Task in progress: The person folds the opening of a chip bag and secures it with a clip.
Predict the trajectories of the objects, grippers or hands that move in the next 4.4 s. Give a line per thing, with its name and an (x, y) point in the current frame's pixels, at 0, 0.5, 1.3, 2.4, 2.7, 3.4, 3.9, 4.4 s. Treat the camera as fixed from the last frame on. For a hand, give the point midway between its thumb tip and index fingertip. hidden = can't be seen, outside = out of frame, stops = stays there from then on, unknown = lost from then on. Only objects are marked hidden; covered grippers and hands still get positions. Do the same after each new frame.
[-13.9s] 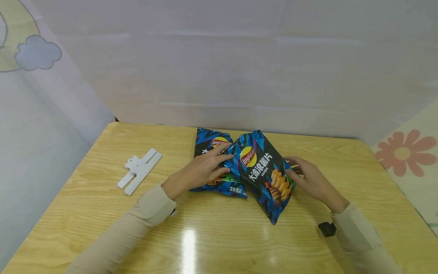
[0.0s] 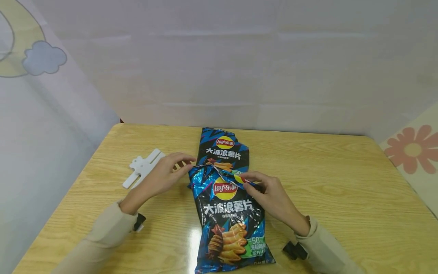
left hand: (198, 163) (188, 163) (173, 162) (156, 165) (153, 165) (150, 166) (153, 164) (155, 161)

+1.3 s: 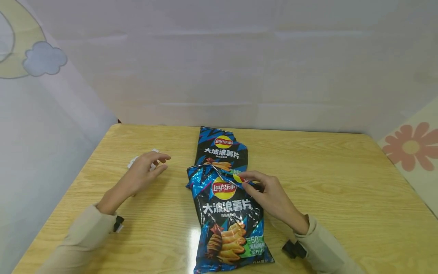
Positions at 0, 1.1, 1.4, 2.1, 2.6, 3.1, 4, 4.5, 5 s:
white plastic bag clip: (145, 171) (145, 171) (146, 172) (145, 172) (146, 170) (148, 167) (158, 159) (164, 158) (170, 157)
left hand: (172, 162) (154, 165) (151, 165) (148, 166) (151, 164) (153, 161) (164, 154) (169, 153) (175, 154)

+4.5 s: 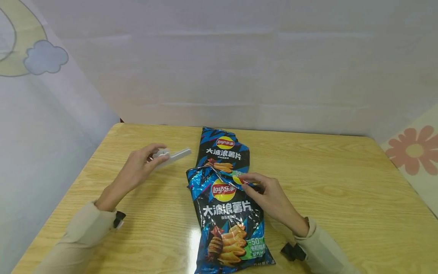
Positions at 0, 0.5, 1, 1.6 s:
white plastic bag clip: (165, 158) (171, 157) (182, 156) (192, 160)
left hand: (170, 153) (177, 154) (187, 153) (199, 154)

